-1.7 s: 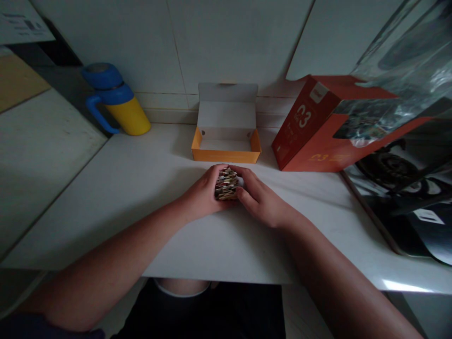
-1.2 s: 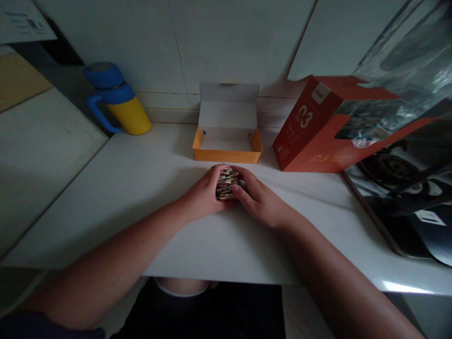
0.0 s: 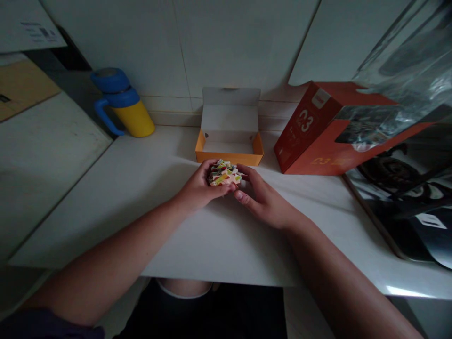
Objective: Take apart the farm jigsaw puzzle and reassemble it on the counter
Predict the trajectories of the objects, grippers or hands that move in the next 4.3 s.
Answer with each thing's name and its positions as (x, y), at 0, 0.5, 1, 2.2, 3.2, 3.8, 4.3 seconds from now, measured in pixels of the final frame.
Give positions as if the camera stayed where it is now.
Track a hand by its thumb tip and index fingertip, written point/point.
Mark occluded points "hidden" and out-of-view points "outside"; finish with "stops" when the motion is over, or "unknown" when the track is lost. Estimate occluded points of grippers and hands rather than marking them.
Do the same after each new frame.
stack of jigsaw pieces: (225, 174) (228, 181) (214, 178) (206, 161) (210, 164) stops
small orange cardboard box: (230, 144) (230, 144) (230, 144) (226, 144) (229, 148) (230, 135) (224, 133)
left hand: (233, 188)/(222, 165) (235, 190)/(234, 177) (227, 179)/(229, 177) (214, 159)/(211, 157) (218, 162)/(215, 160) (219, 162)/(215, 160) (223, 172)/(213, 156)
right hand: (235, 198)/(236, 167) (220, 216)/(236, 158) (201, 201)/(206, 165) (243, 136)/(243, 131) (248, 134)/(259, 123) (247, 119)/(253, 117) (248, 134)/(250, 133)

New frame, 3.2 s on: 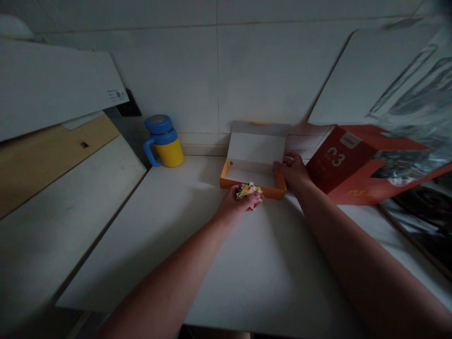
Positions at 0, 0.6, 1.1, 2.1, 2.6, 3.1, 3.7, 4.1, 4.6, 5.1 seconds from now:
stack of jigsaw pieces: (249, 195) (250, 195) (249, 193) (252, 206) (253, 204) (255, 205) (255, 206) (257, 202) (257, 200) (250, 199)
small orange cardboard box: (254, 175) (253, 163) stops
left hand: (260, 195)/(251, 190) (262, 195)/(251, 190) (264, 203)/(248, 186) (253, 228)/(247, 186) (251, 223)/(251, 190) (258, 223)/(252, 192) (260, 225)/(253, 194) (258, 215)/(252, 196) (258, 217)/(251, 195) (252, 212)/(245, 191)
right hand: (274, 163)/(283, 153) (270, 149)/(277, 147) (280, 166)/(281, 164) (258, 228)/(256, 187) (256, 223)/(254, 192) (259, 218)/(256, 193) (259, 211)/(256, 193) (261, 195)/(259, 195) (266, 194)/(263, 185) (257, 208)/(256, 188)

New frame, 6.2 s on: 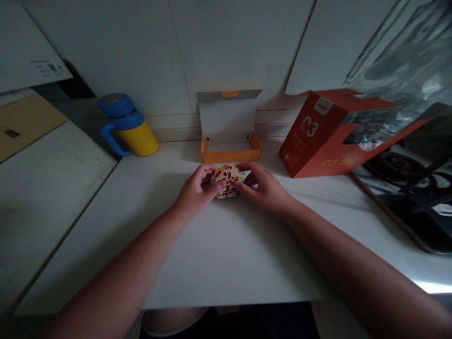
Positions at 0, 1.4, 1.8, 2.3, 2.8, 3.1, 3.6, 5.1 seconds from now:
stack of jigsaw pieces: (227, 180) (225, 186) (224, 187) (220, 186) stops
fence-pattern jigsaw piece: hidden hidden hidden hidden (231, 193) (235, 194) (254, 179) hidden
left hand: (225, 183)/(219, 171) (233, 203)/(223, 171) (230, 206)/(224, 172) (227, 200)/(220, 170) (228, 202)/(222, 174) stops
right hand: (236, 184)/(236, 169) (233, 199)/(230, 176) (234, 198)/(232, 175) (232, 204)/(227, 181) (230, 207)/(225, 184) (235, 205)/(230, 177) (253, 187)/(250, 172) (234, 203)/(230, 180)

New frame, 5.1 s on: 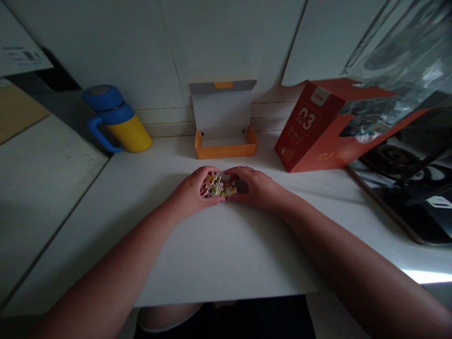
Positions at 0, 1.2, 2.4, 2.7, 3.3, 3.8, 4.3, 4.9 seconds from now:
fence-pattern jigsaw piece: hidden (246, 175) (246, 175) (246, 175) (246, 175) (250, 181) (255, 198) (255, 198)
fence-pattern jigsaw piece: (230, 189) (267, 180) (264, 175) (264, 175) (263, 174) (266, 179) (272, 199) (272, 199)
right hand: (228, 198)/(225, 175) (267, 188)/(265, 179) (264, 182)/(262, 174) (263, 182)/(260, 175) (255, 177)/(252, 174) (261, 185)/(255, 178) (254, 195)/(252, 182) (238, 198)/(230, 181)

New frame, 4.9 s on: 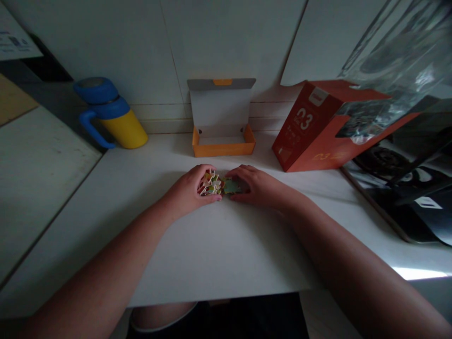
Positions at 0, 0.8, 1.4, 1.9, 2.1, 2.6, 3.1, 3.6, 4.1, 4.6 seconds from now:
stack of jigsaw pieces: (210, 184) (212, 184) (212, 184) (212, 184) (212, 184) (212, 183) (212, 184) (205, 183) (192, 173) (188, 171)
teal jigsaw piece: (232, 186) (242, 174) (240, 175) (257, 167) stops
yellow-green jigsaw piece: hidden (232, 177) (231, 177) (241, 168) stops
brown jigsaw piece with green stripe: hidden hidden hidden hidden hidden hidden hidden hidden (226, 171) (209, 212)
left hand: (220, 198)/(216, 172) (220, 198)/(216, 173) (220, 198)/(216, 172) (220, 197)/(215, 172) (220, 197)/(215, 172) (219, 197)/(215, 172) (219, 199)/(215, 172) (208, 197)/(212, 174) (198, 186)/(196, 168) (195, 183)/(191, 165)
right hand: (234, 197)/(227, 180) (241, 180)/(241, 172) (234, 184)/(234, 174) (254, 170)/(253, 163) (258, 170)/(257, 164) (262, 171)/(256, 162) (247, 174)/(242, 167) (217, 200)/(214, 174) (232, 183)/(229, 164) (224, 222)/(209, 196)

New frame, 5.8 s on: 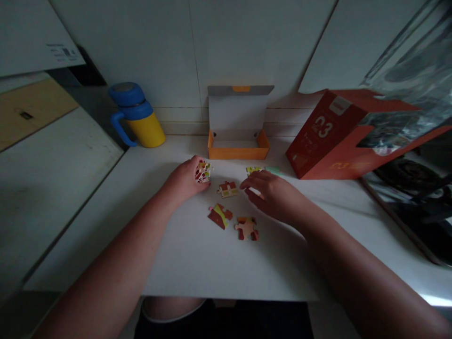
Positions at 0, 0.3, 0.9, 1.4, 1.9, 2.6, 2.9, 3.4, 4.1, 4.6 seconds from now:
fence-pattern jigsaw piece: (228, 188) (228, 188) (228, 188) (233, 193) (239, 194) (309, 198) (304, 200) (297, 202) stops
right hand: (250, 191)/(242, 190) (264, 174)/(259, 175) (248, 186)/(245, 179) (236, 200)/(239, 190) (243, 200)/(244, 190) (310, 195)/(307, 195) (302, 195)/(306, 197) (297, 204)/(303, 202) (268, 212)/(267, 204) (257, 247)/(253, 226)

